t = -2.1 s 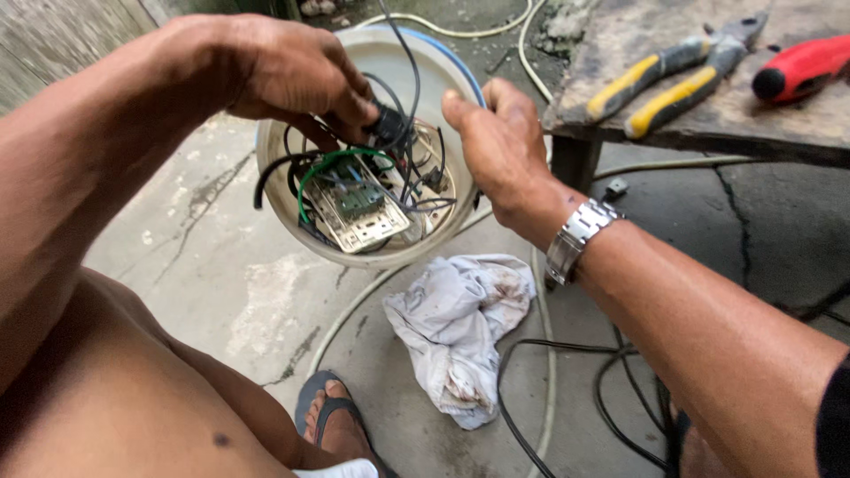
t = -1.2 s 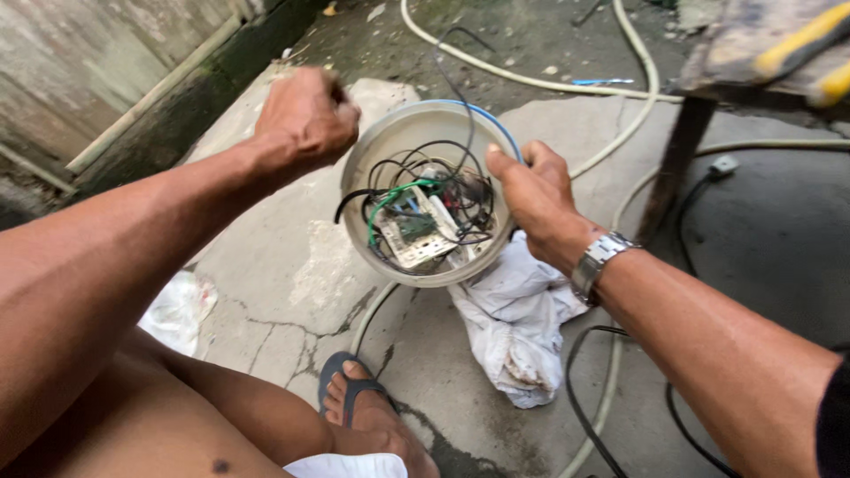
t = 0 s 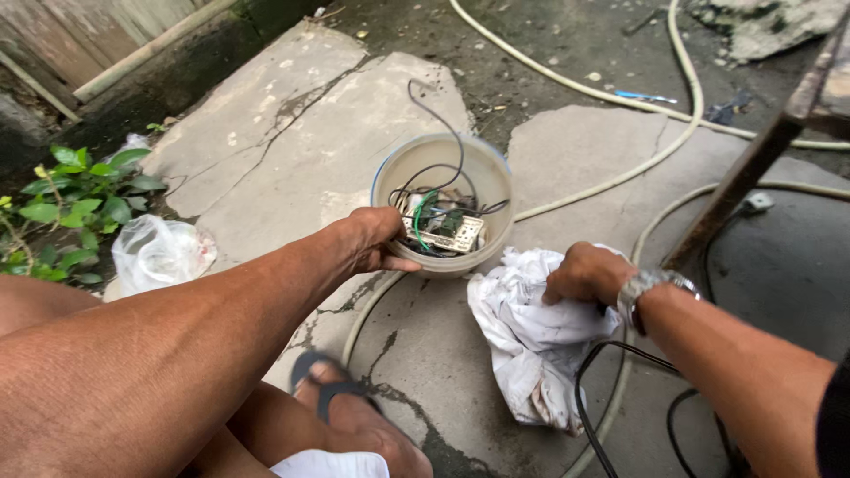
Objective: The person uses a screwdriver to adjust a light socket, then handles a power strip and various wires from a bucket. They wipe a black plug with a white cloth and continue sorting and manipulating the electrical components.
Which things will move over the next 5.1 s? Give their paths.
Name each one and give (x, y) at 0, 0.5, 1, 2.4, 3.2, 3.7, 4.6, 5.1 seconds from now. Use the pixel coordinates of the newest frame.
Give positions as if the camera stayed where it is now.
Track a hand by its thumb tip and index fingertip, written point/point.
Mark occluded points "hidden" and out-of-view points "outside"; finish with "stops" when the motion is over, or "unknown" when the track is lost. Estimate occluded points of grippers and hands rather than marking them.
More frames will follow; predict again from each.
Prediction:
small plastic bucket: (442, 203) (429, 229) (413, 239) (391, 240) (406, 249) stops
white cloth: (534, 332) (561, 285) (560, 241) (566, 224) stops
white outlet plate with wires: (442, 226) (431, 245) (423, 241) (419, 245) (417, 244) (416, 249) (387, 197) (422, 181)
strip of black tape: hidden hidden hidden hidden hidden hidden (391, 204) (475, 258)
left hand: (402, 227)/(406, 234) (396, 255)/(406, 265) (389, 253)/(390, 263) (380, 257)/(376, 268) (373, 250)/(356, 251) (391, 226)/(390, 226) (366, 174)/(359, 190) (393, 151)/(401, 163)
right hand: (545, 293)/(561, 287) (610, 198)/(618, 210) (606, 151)/(617, 142) (463, 229)/(462, 222) (466, 239)/(463, 234) (454, 249)/(456, 247) (398, 236)/(404, 175) (457, 143)/(441, 185)

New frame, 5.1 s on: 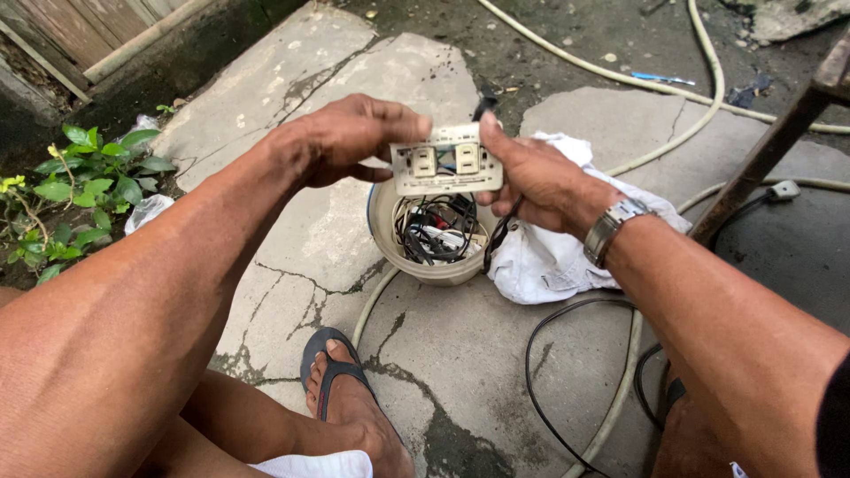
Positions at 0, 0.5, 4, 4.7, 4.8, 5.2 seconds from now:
white outlet plate with wires: (446, 161) (431, 121) hidden (400, 145) (394, 154) (392, 117)
strip of black tape: (498, 239) (548, 226) (539, 277) stops
left hand: (419, 128)/(426, 141) (399, 101)/(416, 102) unknown
right hand: (485, 120)/(465, 165) (505, 124)/(500, 157) (458, 183)/(456, 218) (548, 140)/(542, 154) (538, 111)/(532, 121) (541, 26)/(550, 27)

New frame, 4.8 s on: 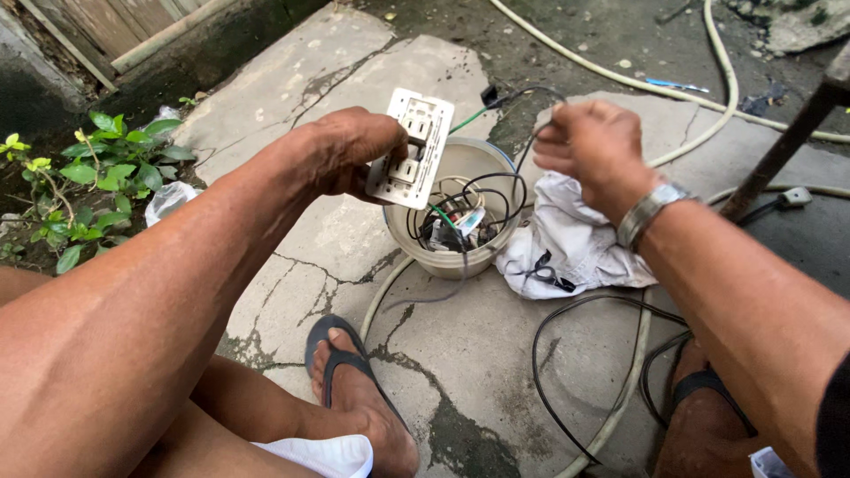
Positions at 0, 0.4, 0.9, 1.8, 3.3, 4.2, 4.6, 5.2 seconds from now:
white outlet plate with wires: (410, 147) (410, 111) (413, 114) (418, 87) (394, 64) (389, 140) (395, 152) (394, 150)
black cylindrical plug with cable: hidden hidden hidden (470, 235) (441, 297) (474, 300) stops
left hand: (403, 146)/(402, 159) (405, 106)/(402, 118) (405, 117)/(404, 126) (424, 82)/(427, 79) (375, 50)/(388, 80) (395, 125)/(393, 150) (402, 142)/(396, 166) (401, 142)/(394, 166)
right hand: (556, 109)/(549, 119) (563, 23)/(572, 24) (515, 42)/(519, 56) (472, 129)/(469, 129) (469, 213)/(470, 192) (548, 99)/(564, 118) (535, 103)/(544, 129) (534, 105)/(544, 123)

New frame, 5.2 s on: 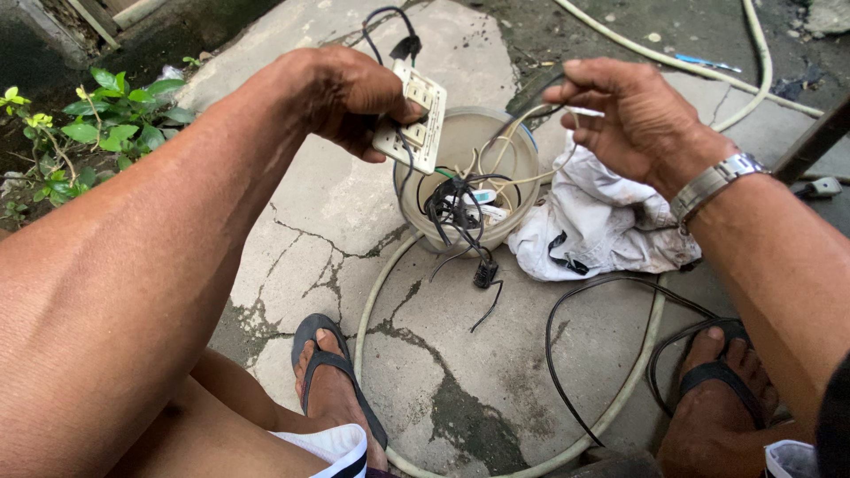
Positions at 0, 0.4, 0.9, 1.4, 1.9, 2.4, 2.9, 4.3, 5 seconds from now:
white outlet plate with wires: (412, 116) (425, 90) (435, 35) (411, 20) (424, 73) (399, 114) (389, 132) (375, 81) (392, 121)
black cylindrical plug with cable: (486, 274) (481, 274) (486, 278) (538, 227) (490, 279) (466, 273) (449, 271) (441, 247) (443, 252)
left hand: (420, 106)/(411, 132) (429, 80)/(425, 105) (431, 22)/(437, 61) outside/(408, 46) (452, 53)/(422, 98) (439, 149)/(407, 137) (432, 131)/(413, 135) (374, 73)/(389, 94) (402, 112)/(405, 133)
right hand: (565, 70)/(575, 91) (563, 107)/(561, 95) (511, 149)/(502, 155) (521, 49)/(519, 63) (503, 106)/(486, 98) (436, 6)/(426, 27) (388, 65)/(398, 64) (537, 151)/(524, 148) (461, 250)/(447, 224)

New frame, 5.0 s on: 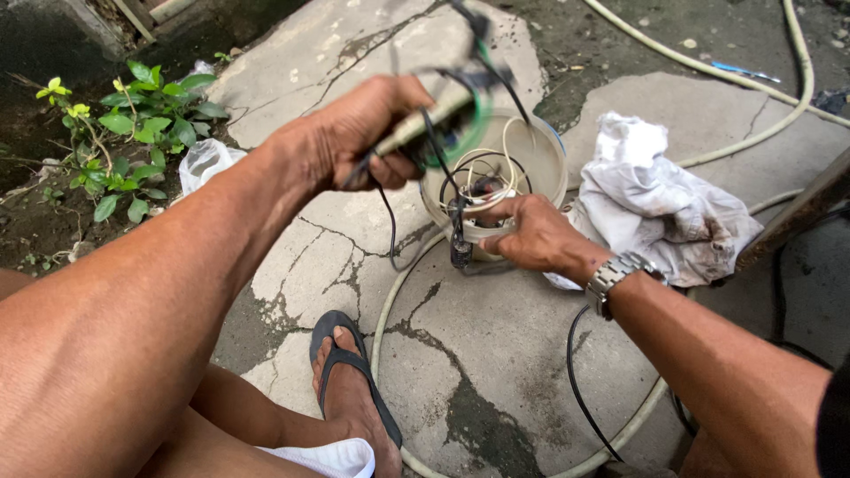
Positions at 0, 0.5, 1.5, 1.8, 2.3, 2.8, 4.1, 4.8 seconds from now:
white outlet plate with wires: (422, 122) (425, 117) (502, 198) stops
black cylindrical plug with cable: (461, 252) (521, 248) (701, 44) (731, 79) outside (641, 128) (518, 183) (492, 152)
left hand: (428, 111)/(430, 132) (441, 77)/(431, 129) (461, 126)/(478, 103) (501, 75)/(504, 69) (495, 115)/(488, 135) (462, 145)/(475, 168) (437, 230)/(436, 236) (499, 128)/(486, 178)
right hand: (480, 252)/(467, 225) (522, 158)/(523, 181) outside outside outside outside/(651, 9) (574, 126)/(515, 147) (596, 172)/(598, 180)

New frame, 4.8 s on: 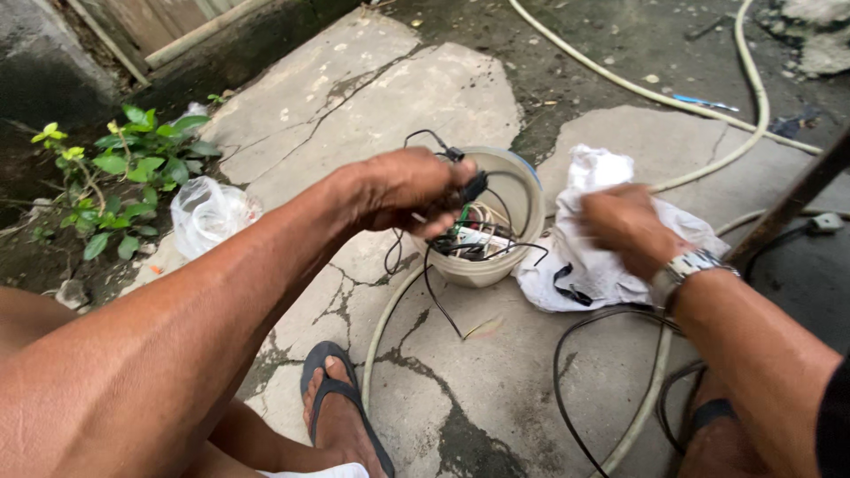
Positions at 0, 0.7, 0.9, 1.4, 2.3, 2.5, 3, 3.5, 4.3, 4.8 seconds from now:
white cloth: (604, 246) (597, 232) (567, 232) (534, 260) (496, 268) (497, 274) (524, 270) (519, 250) (513, 266) (514, 258)
black cylindrical plug with cable: (469, 185) (474, 182) (483, 184) (493, 186) (492, 177) (493, 196) (476, 173) (459, 159) (482, 147) (472, 143)
left hand: (474, 163)/(464, 209) (464, 163)/(470, 184) (475, 174)/(483, 192) (491, 160)/(502, 189) (504, 192)/(505, 194) (509, 223)/(496, 214) (492, 185)/(494, 185) (465, 169)/(484, 184) (482, 159)/(491, 163) (470, 142)/(488, 161)
right hand: (569, 198)/(572, 206) (622, 158)/(623, 172) (593, 137)/(597, 149) (521, 160)/(502, 154) (534, 163)/(517, 174) (517, 193)/(506, 188) (567, 184)/(536, 184) (576, 135)/(547, 137) (519, 161)/(511, 144) (524, 155)/(510, 160)

